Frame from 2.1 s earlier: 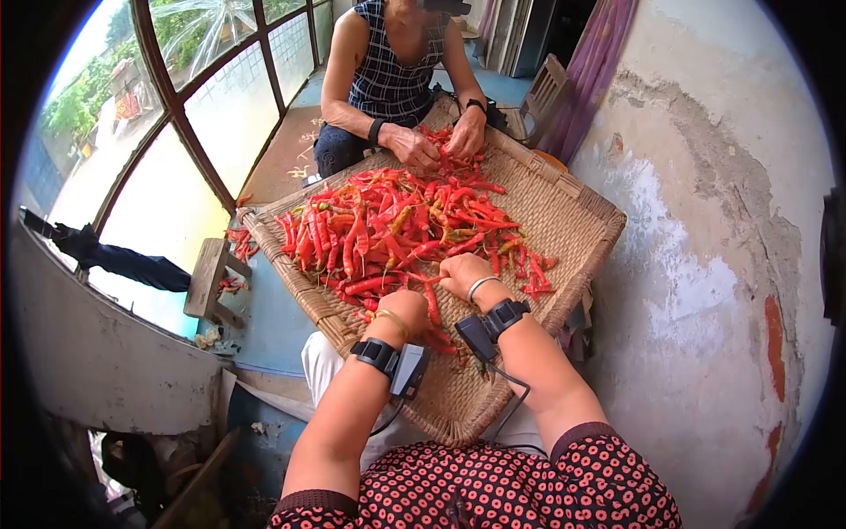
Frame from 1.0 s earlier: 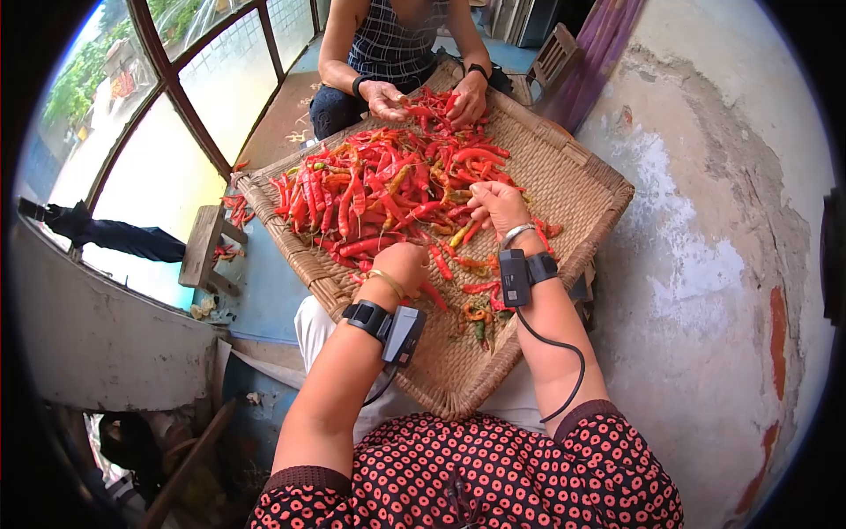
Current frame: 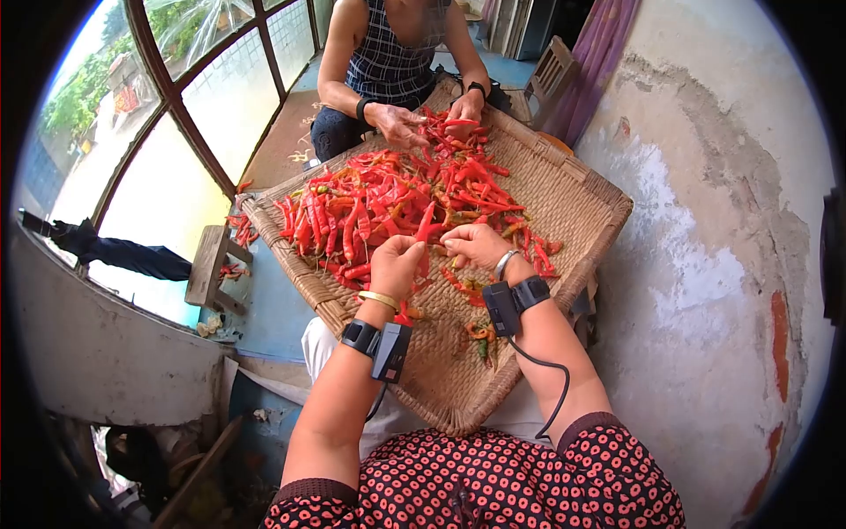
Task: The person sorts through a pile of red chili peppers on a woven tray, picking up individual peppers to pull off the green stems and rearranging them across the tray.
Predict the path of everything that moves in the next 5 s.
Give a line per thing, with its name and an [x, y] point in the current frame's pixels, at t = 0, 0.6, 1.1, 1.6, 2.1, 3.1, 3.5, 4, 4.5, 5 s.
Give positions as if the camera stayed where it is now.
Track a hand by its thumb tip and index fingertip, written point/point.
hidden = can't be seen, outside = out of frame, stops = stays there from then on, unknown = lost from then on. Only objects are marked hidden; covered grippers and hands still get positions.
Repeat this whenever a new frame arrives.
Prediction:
slim red chili pepper: hidden hidden hidden [430, 258] [431, 231] hidden hidden hidden hidden hidden
small yellowish chili pepper: hidden hidden hidden hidden hidden [414, 247] [467, 214] hidden hidden hidden
left hand: [422, 242]/[420, 247] [391, 262]/[386, 250] [397, 268]/[392, 263] [400, 271]/[396, 270] [436, 259]/[437, 254] [419, 247]/[412, 237] [413, 256]/[402, 249] [411, 279]/[401, 273] [402, 275]/[401, 276] [415, 267]/[411, 265]
right hand: [447, 241]/[444, 246] [486, 191]/[490, 184] [435, 253]/[428, 244] [454, 256]/[455, 250] [435, 247]/[433, 244] [429, 263]/[429, 265] [467, 216]/[466, 228] [451, 276]/[456, 268] [469, 230]/[470, 217] [469, 256]/[472, 253]

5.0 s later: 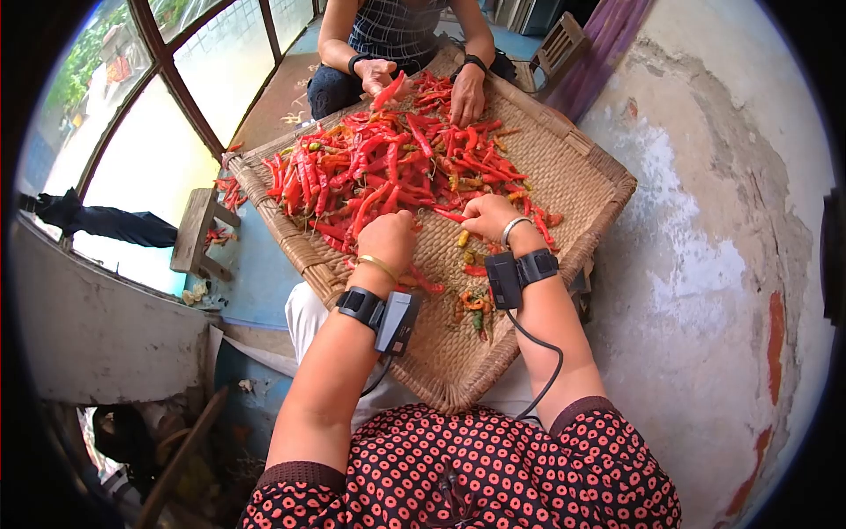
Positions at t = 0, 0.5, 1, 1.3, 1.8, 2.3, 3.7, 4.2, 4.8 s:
curved red chili pepper: [449, 216] [425, 231] [451, 223] hidden hidden hidden hidden hidden hidden
thin red chili pepper: hidden hidden hidden [434, 206] [446, 211] [419, 227] hidden hidden hidden
left hand: [410, 230]/[407, 228] [422, 211]/[420, 214] [401, 240]/[394, 242] [401, 246]/[395, 247] [418, 242]/[409, 239] [420, 206]/[417, 213] [398, 203]/[384, 190] [384, 229]/[373, 201] [424, 256]/[411, 243]
right hand: [468, 222]/[471, 219] [448, 200]/[444, 202] [450, 222]/[452, 226] [443, 216]/[445, 200] [459, 203]/[456, 206] [428, 218]/[427, 218] [463, 188]/[462, 197] [443, 208]/[445, 197] [435, 226]/[435, 227]

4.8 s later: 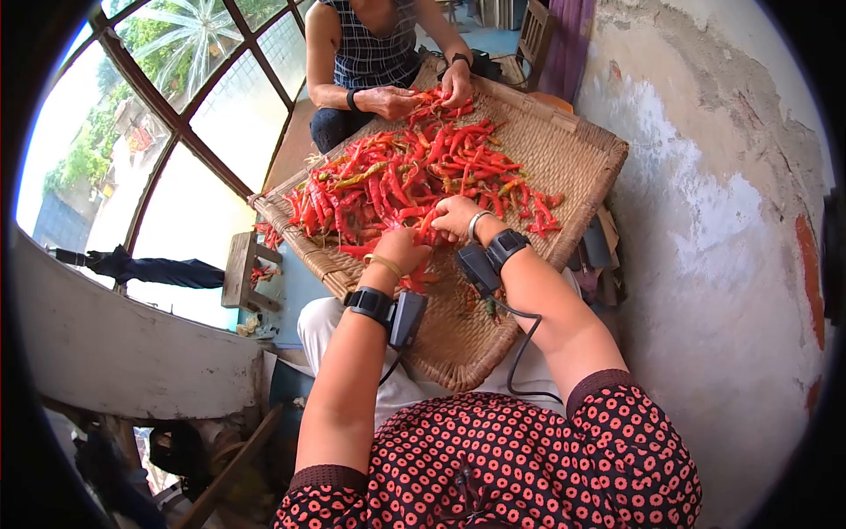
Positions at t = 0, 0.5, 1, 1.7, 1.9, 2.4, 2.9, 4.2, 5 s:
red chili pepper: hidden hidden hidden hidden hidden hidden [414, 222] [422, 183] hidden
left hand: [427, 253]/[415, 244] [406, 251]/[403, 259] [405, 245]/[405, 249] [399, 236]/[401, 248] [400, 235]/[407, 244] [412, 251]/[413, 254] [418, 262]/[415, 258] [419, 273]/[415, 262] [409, 259]/[400, 251]
right hand: [430, 225]/[433, 225] [435, 226]/[436, 227] [423, 235]/[437, 229] [443, 167]/[440, 176] [411, 222]/[415, 226] [466, 153]/[461, 156] [431, 234]/[435, 227] [430, 189]/[434, 195] [452, 235]/[457, 230]

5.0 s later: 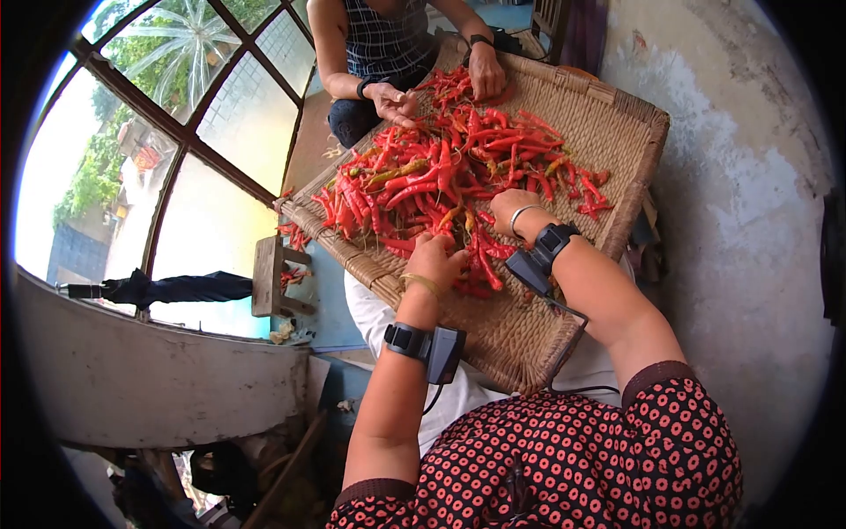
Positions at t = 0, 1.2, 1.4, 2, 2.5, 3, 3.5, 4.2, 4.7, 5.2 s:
orange chili pepper: hidden hidden hidden hidden [476, 221] [476, 221] [476, 221] [470, 197] [505, 142] [505, 142]
left hand: [462, 254]/[450, 245] [478, 247]/[479, 242] [473, 240]/[473, 243] [455, 233]/[456, 230] [447, 232]/[442, 227] [455, 216]/[456, 210] [456, 204]/[453, 203] [450, 214]/[442, 211] [450, 229]/[439, 218] [455, 230]/[451, 226]
right hand: [502, 223]/[507, 217] [467, 225]/[466, 227] [471, 221]/[471, 224] [464, 232]/[456, 224] [493, 156]/[491, 158] [491, 273]/[475, 265] [506, 147]/[498, 152] [497, 207]/[502, 201] [470, 229]/[482, 215] [491, 185]/[497, 188]

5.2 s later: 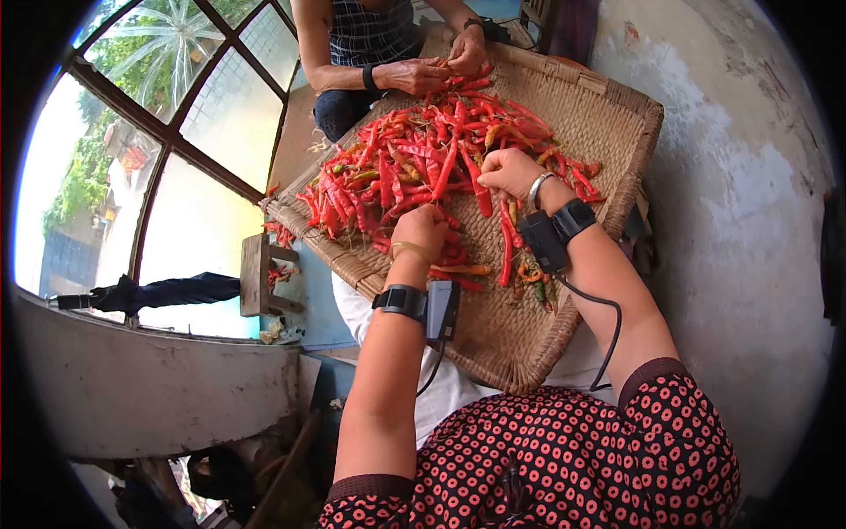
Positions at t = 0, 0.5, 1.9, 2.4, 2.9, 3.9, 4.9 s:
thick red chili pepper: [446, 172] [466, 178] [499, 151] stops
short red chili pepper: hidden hidden [465, 230] [448, 216] hidden hidden hidden
left hand: [443, 226]/[438, 222] [450, 208]/[448, 198] [419, 213]/[421, 202] [434, 206]/[437, 192] [439, 202]/[442, 201] [444, 220]/[441, 218] [462, 232]/[466, 226]
right hand: [480, 179]/[485, 183] [460, 228]/[464, 222] [486, 232]/[482, 225] [462, 222]/[454, 208] [484, 141]/[480, 150] [511, 216]/[523, 205] [486, 174]/[497, 179]

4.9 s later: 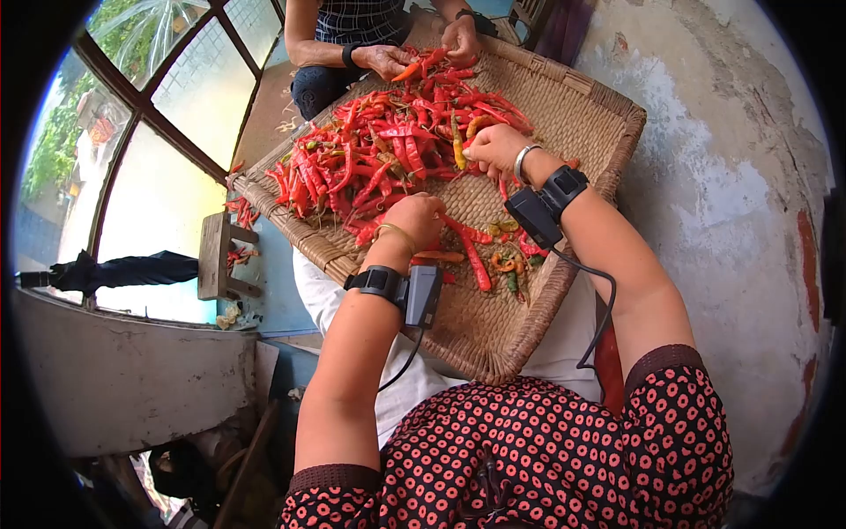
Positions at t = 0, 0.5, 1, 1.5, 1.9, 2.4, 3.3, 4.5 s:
long red chili pepper: [476, 262] [476, 262] [476, 262] [486, 264] [463, 202] hidden hidden hidden
left hand: [436, 218]/[440, 212] [438, 229]/[441, 222] [441, 217]/[439, 206] [458, 260]/[461, 248] [450, 206]/[442, 195] [439, 211]/[436, 177] [439, 194]/[440, 191] [403, 194]/[377, 162]
right hand: [467, 161]/[476, 167] [465, 235]/[466, 222] [477, 229]/[475, 221] [460, 204]/[465, 196] [455, 208]/[462, 212] [464, 126]/[465, 108] [476, 151]/[468, 140] [479, 123]/[473, 128]

